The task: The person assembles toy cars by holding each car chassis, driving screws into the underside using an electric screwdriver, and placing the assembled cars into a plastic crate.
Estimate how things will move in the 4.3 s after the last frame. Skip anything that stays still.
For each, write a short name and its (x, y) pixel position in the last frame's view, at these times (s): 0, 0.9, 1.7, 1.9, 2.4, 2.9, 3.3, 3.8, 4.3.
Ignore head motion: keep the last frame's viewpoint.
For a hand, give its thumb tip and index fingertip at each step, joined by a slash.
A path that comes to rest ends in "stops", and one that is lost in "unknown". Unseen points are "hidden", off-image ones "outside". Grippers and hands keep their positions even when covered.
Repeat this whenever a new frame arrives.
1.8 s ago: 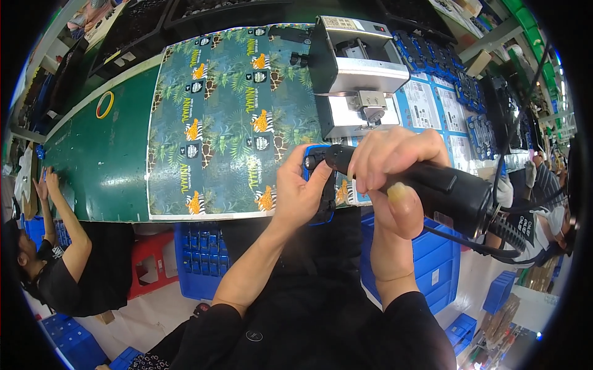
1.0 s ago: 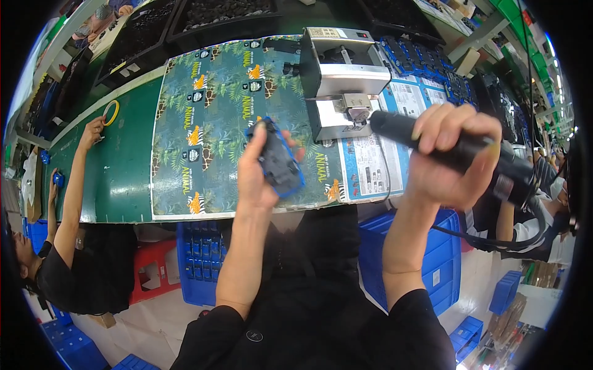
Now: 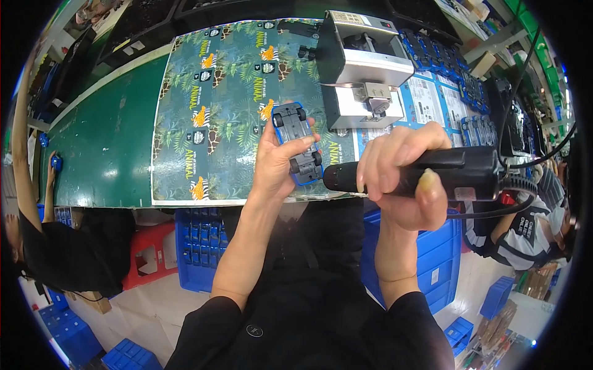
black electric screwdriver: (422, 174) (397, 179) (407, 200) (438, 179) (443, 164) (439, 161) (476, 200) (494, 226) (476, 195)
blue toy car: (297, 143) (282, 128) (277, 141) (261, 145) (170, 137) (46, 167) hidden hidden hidden
blue toy car: hidden hidden hidden hidden hidden hidden hidden (471, 150) (338, 171)
left hand: (312, 142)/(292, 105) (316, 139)/(301, 107) (290, 120)/(304, 116) (242, 108)/(296, 107) (219, 153)/(210, 110) (190, 171)/(166, 147) (427, 182)/(438, 159) (476, 147)/(465, 126) (340, 128)/(343, 119)
right hand: (434, 183)/(406, 155) (386, 230)/(385, 176) (420, 255)/(401, 198) (471, 193)/(458, 162) (463, 153)/(451, 144) (457, 149)/(446, 143) (468, 195)/(473, 184) (499, 226)/(495, 209) (500, 187)/(485, 180)

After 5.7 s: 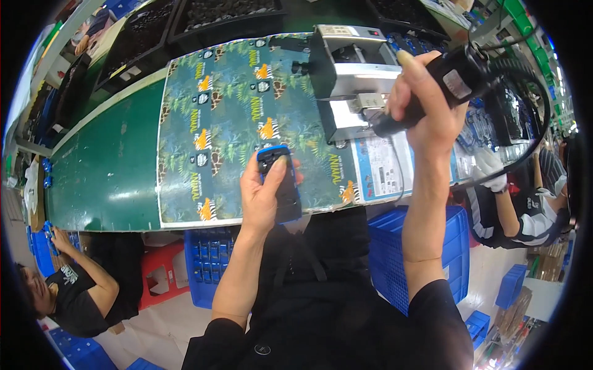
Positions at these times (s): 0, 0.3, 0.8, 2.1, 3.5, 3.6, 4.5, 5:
black electric screwdriver: (434, 91) (423, 164) (371, 162) (373, 168) (452, 109) (452, 150) (371, 209) (370, 210)
blue toy car: (280, 183) (287, 183) (289, 183) (295, 189) (272, 170) (280, 172) (290, 170) (288, 167)
left hand: (284, 161)/(285, 154) (293, 158)/(293, 151) (296, 157)/(295, 150) (291, 164)/(297, 153) (271, 164)/(271, 138) (290, 171)/(279, 136) (303, 168)/(286, 129) (296, 160)/(292, 137)
right hand: (412, 70)/(412, 78) (486, 165)/(447, 127) (395, 166)/(362, 124) (386, 181)/(366, 143) (433, 82)/(421, 86) (484, 137)/(450, 126) (365, 250)/(360, 211) (381, 264)/(366, 210)

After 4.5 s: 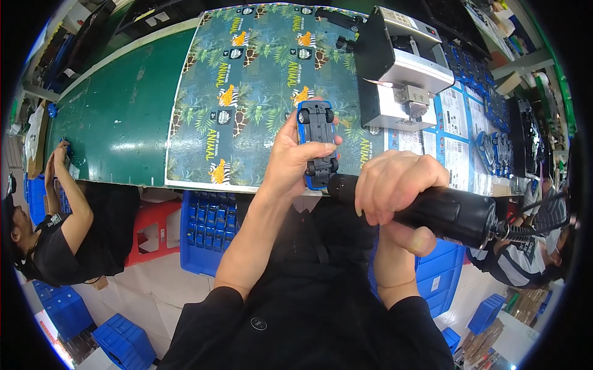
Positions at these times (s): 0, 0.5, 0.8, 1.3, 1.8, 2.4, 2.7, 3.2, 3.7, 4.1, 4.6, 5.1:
black electric screwdriver: (417, 203) (417, 204) (446, 218) (447, 165) (457, 163) (450, 163) (443, 163) (484, 196) (512, 250) (515, 255) (518, 251) (502, 99)
blue toy car: (318, 145) (317, 142) (307, 106) hidden hidden hidden hidden hidden hidden hidden hidden hidden
blue toy car: hidden hidden hidden hidden hidden hidden hidden hidden (490, 149) (486, 146) (426, 133) (325, 147)
blue plastic crate of toy car parts: (209, 229) (209, 229) (209, 229) (209, 229) (221, 219) (221, 220) (211, 224) (218, 233) stops
left hand: (334, 146)/(321, 102) (328, 136)/(326, 112) (327, 110)/(319, 89) (150, 150)/(122, 125) (237, 269)/(236, 268) (249, 255)/(239, 254) (243, 266)/(243, 261) (247, 227)/(248, 223) (494, 146)/(479, 126) (489, 145)/(474, 126) (400, 70)/(422, 77) (329, 125)/(325, 118)
right hand: (404, 245)/(404, 204) (419, 263)/(410, 203) (482, 266)/(470, 210) (494, 168)/(474, 143) (501, 152)/(485, 142) (490, 143)/(475, 142) (488, 154)/(471, 143) (514, 204)/(504, 194) (510, 259)/(510, 232) (508, 265)/(509, 240) (521, 256)/(522, 236) (468, 60)/(475, 79)

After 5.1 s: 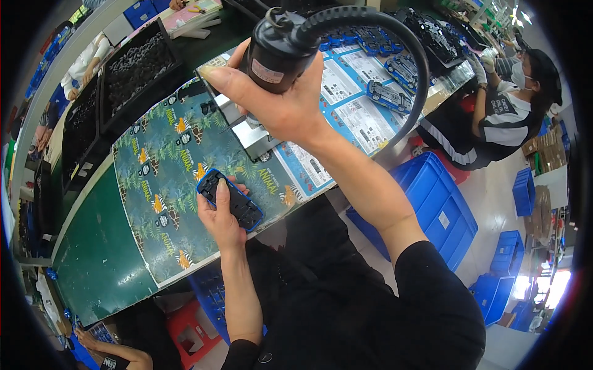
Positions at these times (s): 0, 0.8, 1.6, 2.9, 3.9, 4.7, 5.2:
black electric screwdriver: (275, 65) (312, 51) (278, 70) (265, 164) (309, 119) (269, 169) (272, 181)
blue toy car: (230, 201) (231, 197) (223, 201) (210, 206) (211, 199) (188, 200) (180, 190)
left hand: (221, 184)/(220, 179) (229, 183)/(224, 176) (228, 183)/(222, 176) (246, 181)/(233, 170) (235, 183)/(221, 167) stops
right hand: (210, 84)/(236, 83) (261, 46)/(264, 44) (233, 77)/(249, 85) (246, 174)/(248, 156) (296, 106)/(282, 113) (263, 185)/(249, 165) (257, 240)/(251, 196)

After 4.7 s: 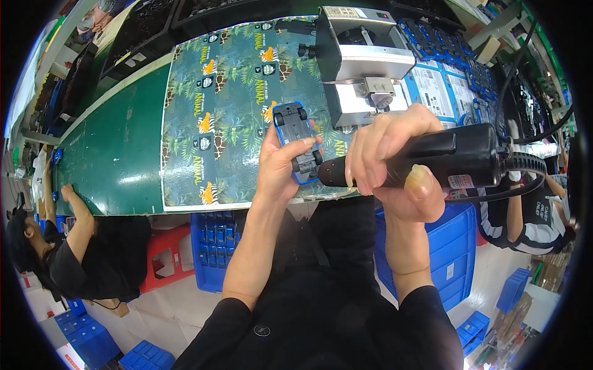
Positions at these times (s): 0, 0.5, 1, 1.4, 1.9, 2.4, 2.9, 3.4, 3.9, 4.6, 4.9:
black electric screwdriver: (417, 162) (399, 173) (401, 184) (449, 186) (433, 171) (485, 247) (509, 253) (507, 185) (406, 77) (446, 74) (454, 140)
blue toy car: (298, 143) (315, 117) (319, 125) (280, 148) (136, 156) (69, 242) (69, 242) (69, 242) hidden hidden hidden
blue toy car: (474, 141) (474, 141) (474, 141) (474, 141) (474, 141) (474, 141) (466, 156) (322, 146) (303, 150) (317, 158) (319, 160)
left hand: (310, 142)/(298, 116) (312, 138)/(302, 116) (312, 136)/(305, 118) (254, 108)/(294, 107) (164, 179)/(149, 135) (408, 179)/(409, 155) (458, 164)/(447, 142) (292, 134)/(306, 117) (298, 133)/(308, 128) (320, 145)/(316, 132) (328, 146)/(323, 131)
right hand: (411, 178)/(384, 141) (358, 230)/(358, 172) (380, 244)/(364, 186) (485, 226)/(462, 169) (460, 180)/(440, 152) (483, 283)/(482, 244) (498, 287)/(503, 245) (525, 188)/(520, 161) (359, 73)/(380, 85) (408, 45)/(415, 57) (487, 123)/(456, 104)

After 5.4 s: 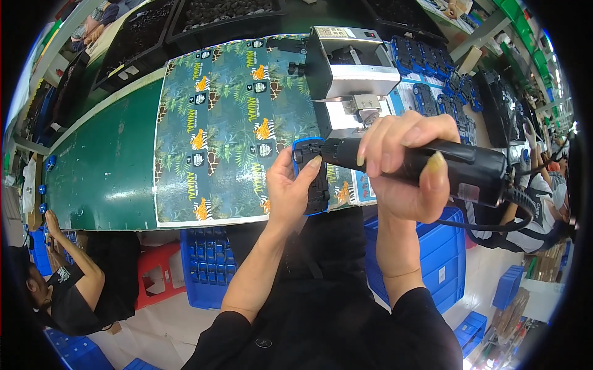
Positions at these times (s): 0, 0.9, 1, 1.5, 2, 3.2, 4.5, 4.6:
black electric screwdriver: (419, 165) (419, 152) (418, 152) (412, 186) (286, 99) (438, 126) (466, 151) (476, 132)
blue toy car: (311, 176) (315, 177) (313, 177) (317, 176) (319, 191) (320, 180) (309, 169) (289, 161)
left hand: (318, 161)/(315, 148) (322, 164)/(319, 151) (321, 165)/(318, 151) (323, 163)/(323, 149) (334, 162)/(329, 152) (330, 167)/(331, 155) (307, 152)/(307, 135) (284, 142)/(288, 123)
right hand: (441, 170)/(413, 134) (448, 159)/(427, 127) (451, 155)/(424, 126) (340, 211)/(361, 144) (236, 144)/(254, 108) (433, 113)/(412, 104) (497, 165)/(468, 128) (500, 129)/(474, 102)

